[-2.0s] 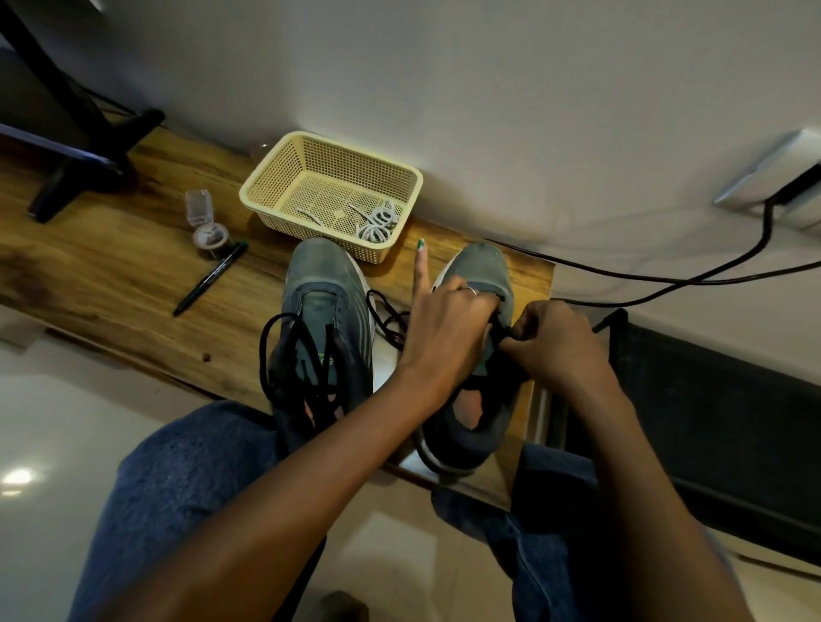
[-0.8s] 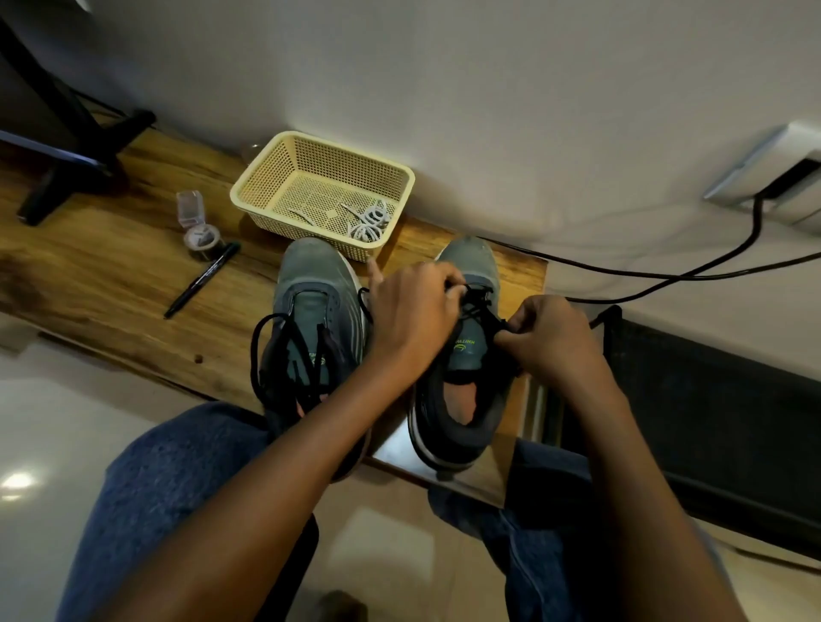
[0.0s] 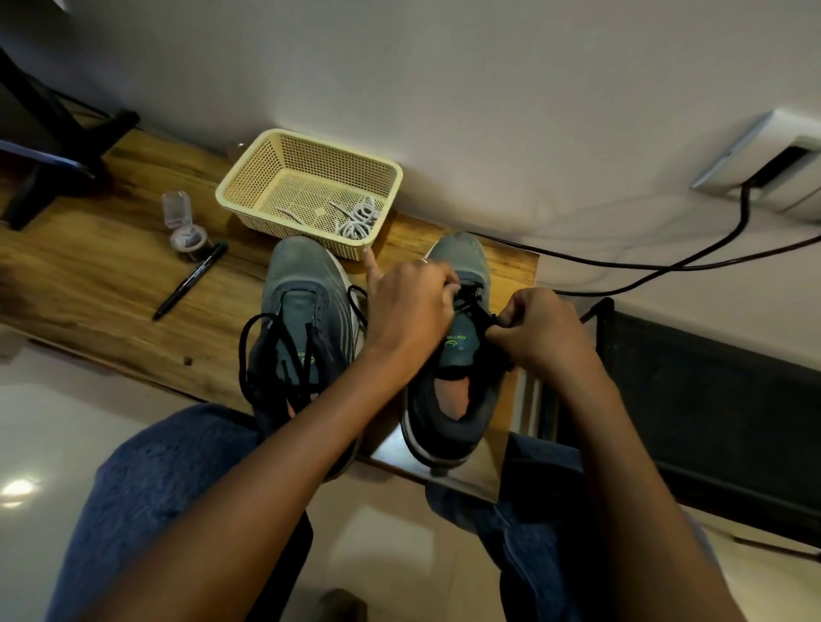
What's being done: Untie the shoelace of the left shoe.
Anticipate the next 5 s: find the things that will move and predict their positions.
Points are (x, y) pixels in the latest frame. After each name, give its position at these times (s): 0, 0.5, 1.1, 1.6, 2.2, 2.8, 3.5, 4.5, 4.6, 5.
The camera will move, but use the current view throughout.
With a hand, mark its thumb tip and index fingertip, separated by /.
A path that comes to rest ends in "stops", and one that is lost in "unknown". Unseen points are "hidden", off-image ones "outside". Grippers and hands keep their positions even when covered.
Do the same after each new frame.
black shoelace: (466, 299) (475, 309) (458, 298) (398, 301) (399, 298) (401, 303) (404, 304) (410, 301) (411, 301) (443, 296)
left hand: (456, 273)/(456, 272) (476, 298)/(470, 288) (432, 254)/(424, 248) (457, 346)/(439, 285) (445, 348)/(427, 289) (450, 330)/(428, 287) (447, 320)/(431, 282) (442, 331)/(428, 288) (441, 333)/(428, 288) (444, 320)/(429, 281)
right hand: (485, 328)/(499, 328) (483, 328)/(497, 327) (489, 327)/(501, 327) (464, 311)/(464, 297) (471, 290)/(479, 279) (466, 298)/(477, 295) (488, 287)/(492, 281) (496, 275)/(512, 249) (473, 298)/(492, 247) (497, 274)/(500, 270)

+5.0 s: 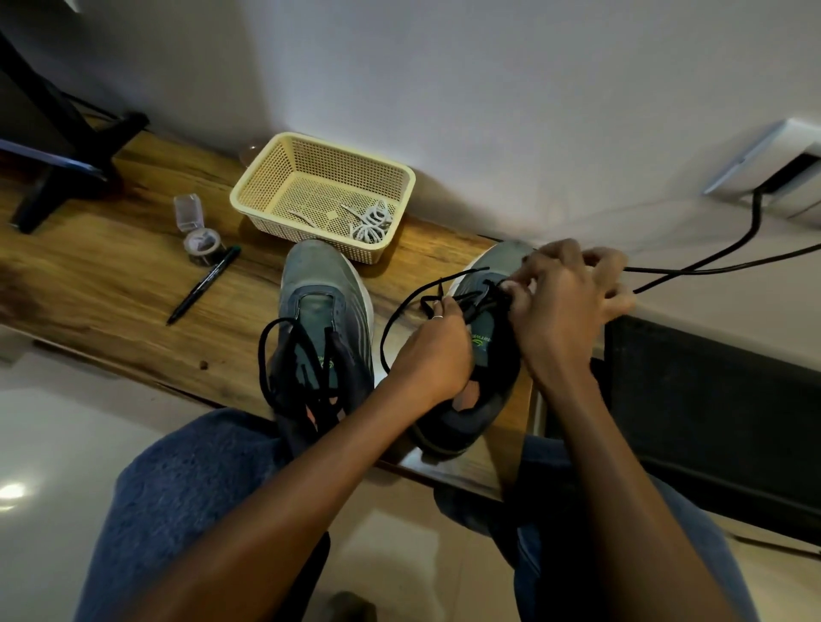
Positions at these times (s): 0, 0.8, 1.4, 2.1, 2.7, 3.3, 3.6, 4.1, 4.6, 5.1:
grey-green sneaker: (476, 349) (475, 352) (474, 350) (476, 353) (477, 352) (476, 351) (478, 350) (481, 354) (474, 363) (466, 372)
black shoelace: (462, 300) (464, 301) (460, 299) (458, 302) (464, 300) (463, 296) (467, 294) (491, 297) (501, 316) (492, 313)
left hand: (463, 324)/(446, 285) (458, 346)/(443, 293) (459, 343)/(444, 299) (458, 341)/(446, 301) (457, 338)/(444, 296) (459, 335)/(456, 296) (468, 330)/(473, 297) (474, 325)/(462, 296) (486, 317)/(476, 281) (481, 316)/(480, 297)
right hand: (516, 278)/(518, 275) (499, 299)/(506, 273) (497, 287)/(503, 273) (485, 301)/(489, 288) (488, 301)/(498, 290) (493, 298)/(495, 291) (490, 299)/(489, 297) (559, 253)/(556, 261) (525, 282)/(531, 223) (471, 342)/(492, 298)

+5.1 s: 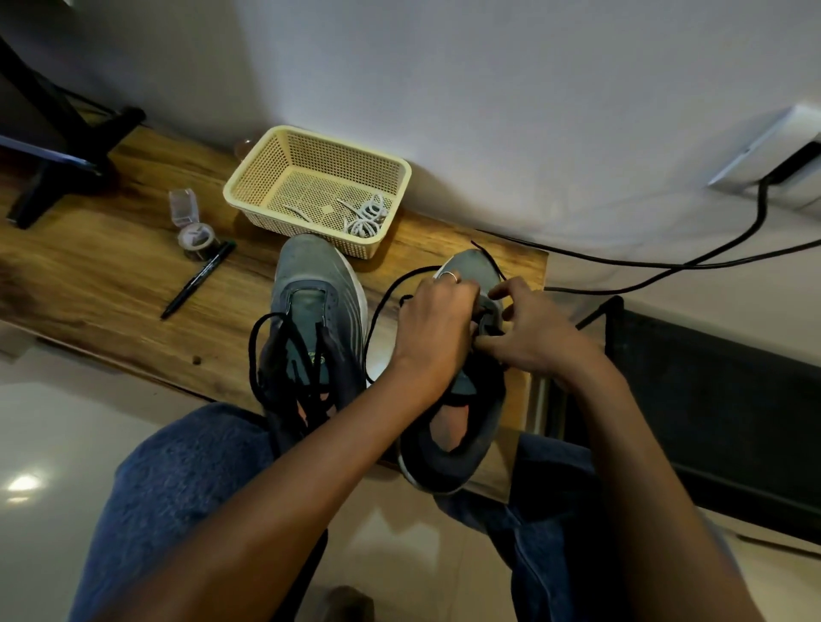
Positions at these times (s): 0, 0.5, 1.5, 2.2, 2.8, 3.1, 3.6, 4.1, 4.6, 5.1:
black shoelace: (485, 308) (471, 308) (484, 312) (474, 307) (479, 303) (482, 304) (477, 303) (465, 302) (473, 301) (481, 310)
left hand: (474, 310)/(473, 292) (456, 282)/(457, 263) (473, 308)/(475, 296) (468, 298)/(466, 290) (476, 316)/(476, 284) (478, 295)/(473, 289) (479, 311)/(478, 276) (449, 277)/(447, 270) (471, 305)/(467, 299) (461, 303)/(455, 299)
right hand: (462, 338)/(485, 293) (475, 335)/(494, 294) (469, 335)/(488, 299) (474, 333)/(486, 303) (474, 331)/(489, 297) (478, 331)/(494, 295) (478, 332)/(497, 293) (478, 329)/(495, 292) (474, 292)/(477, 293) (519, 283)/(515, 281)

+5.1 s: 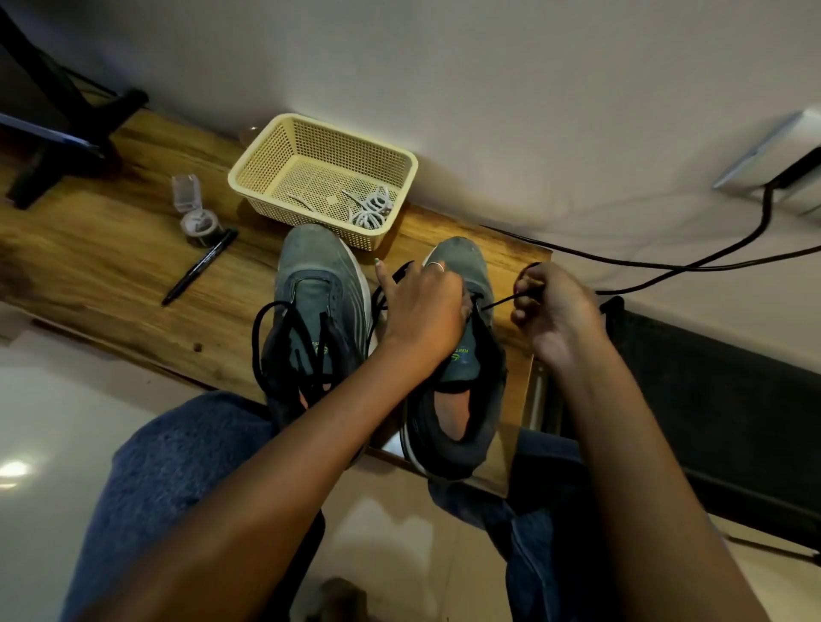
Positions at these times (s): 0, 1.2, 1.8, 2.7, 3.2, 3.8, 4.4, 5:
grey-green sneaker: (454, 357) (457, 356) (459, 354) (464, 353) (463, 354) (463, 355) (473, 344) (460, 358)
black shoelace: (488, 305) (473, 305) (441, 291) (423, 293) (398, 281) (396, 280) (455, 274) (398, 282)
left hand: (467, 298)/(461, 294) (473, 299)/(469, 282) (399, 251)/(397, 254) (378, 217)/(367, 206) (471, 325)/(453, 271) (461, 334)/(447, 273) (459, 327)/(448, 268) (456, 335)/(463, 280)
right hand: (526, 279)/(523, 277) (486, 313)/(495, 326) (493, 311)/(503, 321) (499, 316)/(511, 320) (474, 302)/(476, 291) (468, 313)/(474, 300) (544, 263)/(555, 261) (466, 313)/(476, 304)

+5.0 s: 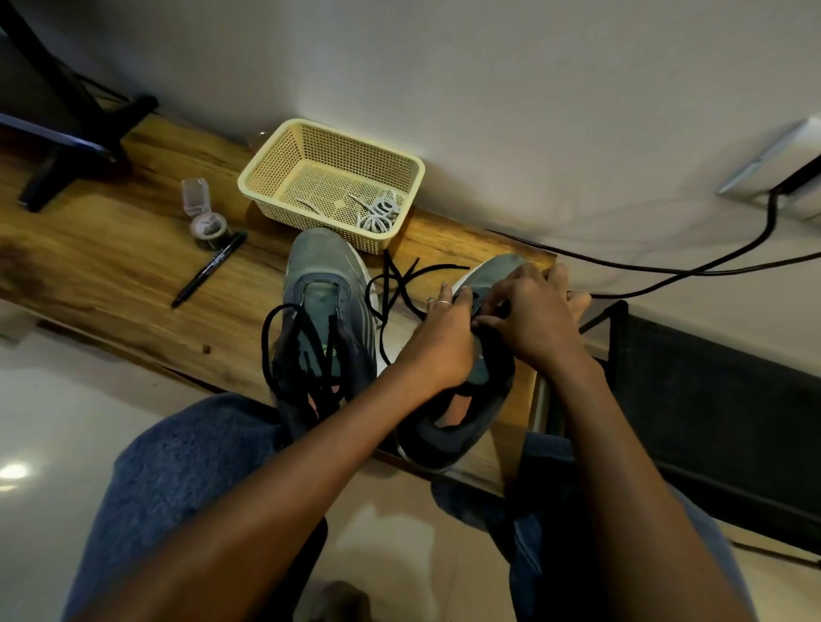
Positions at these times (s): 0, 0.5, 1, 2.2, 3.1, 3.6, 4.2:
black shoelace: (404, 285) (407, 284) (470, 297) (472, 298) (402, 287) (474, 300) (475, 298)
left hand: (462, 338)/(469, 283) (460, 342)/(458, 279) (461, 345)/(452, 276) (456, 346)/(439, 279) (453, 349)/(440, 276) (457, 348)/(444, 277) (459, 349)/(451, 274)
right hand: (472, 316)/(482, 307) (504, 296)/(498, 276) (537, 269)/(542, 256) (540, 267)/(547, 253) (469, 309)/(483, 283) (512, 276)/(519, 264) (517, 279)/(519, 273)

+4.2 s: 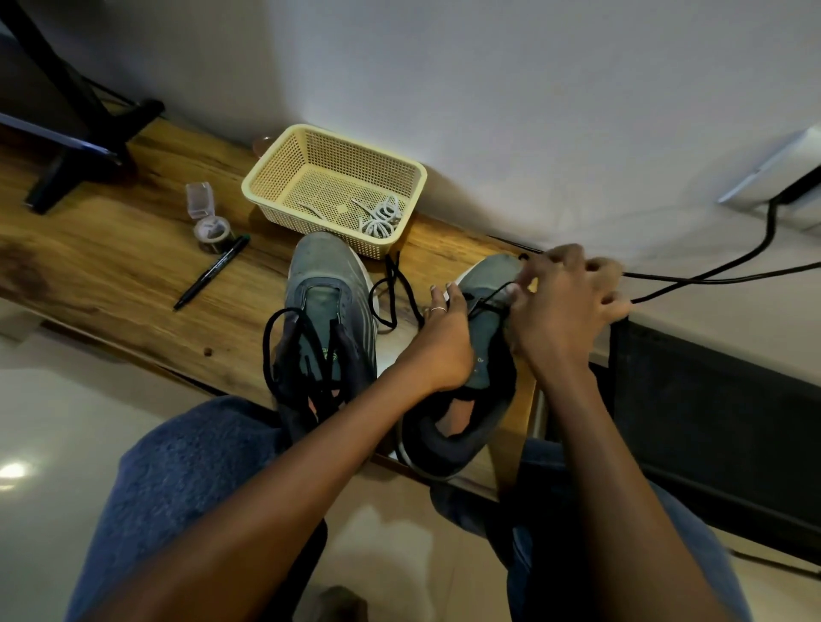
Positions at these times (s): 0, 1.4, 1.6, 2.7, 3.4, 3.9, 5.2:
black shoelace: (476, 305) (472, 301) (469, 303) (505, 311) (493, 303) stops
left hand: (460, 356)/(452, 280) (451, 336)/(431, 266) (453, 331)/(442, 274) (474, 322)/(473, 289) (462, 286)/(454, 280) (463, 274)/(459, 283) (484, 283)/(474, 281)
right hand: (518, 287)/(519, 281) (485, 304)/(486, 301) (472, 307)/(474, 307) (508, 282)/(508, 276) (495, 330)/(507, 311) (500, 331)/(511, 313) (493, 329)/(501, 316)

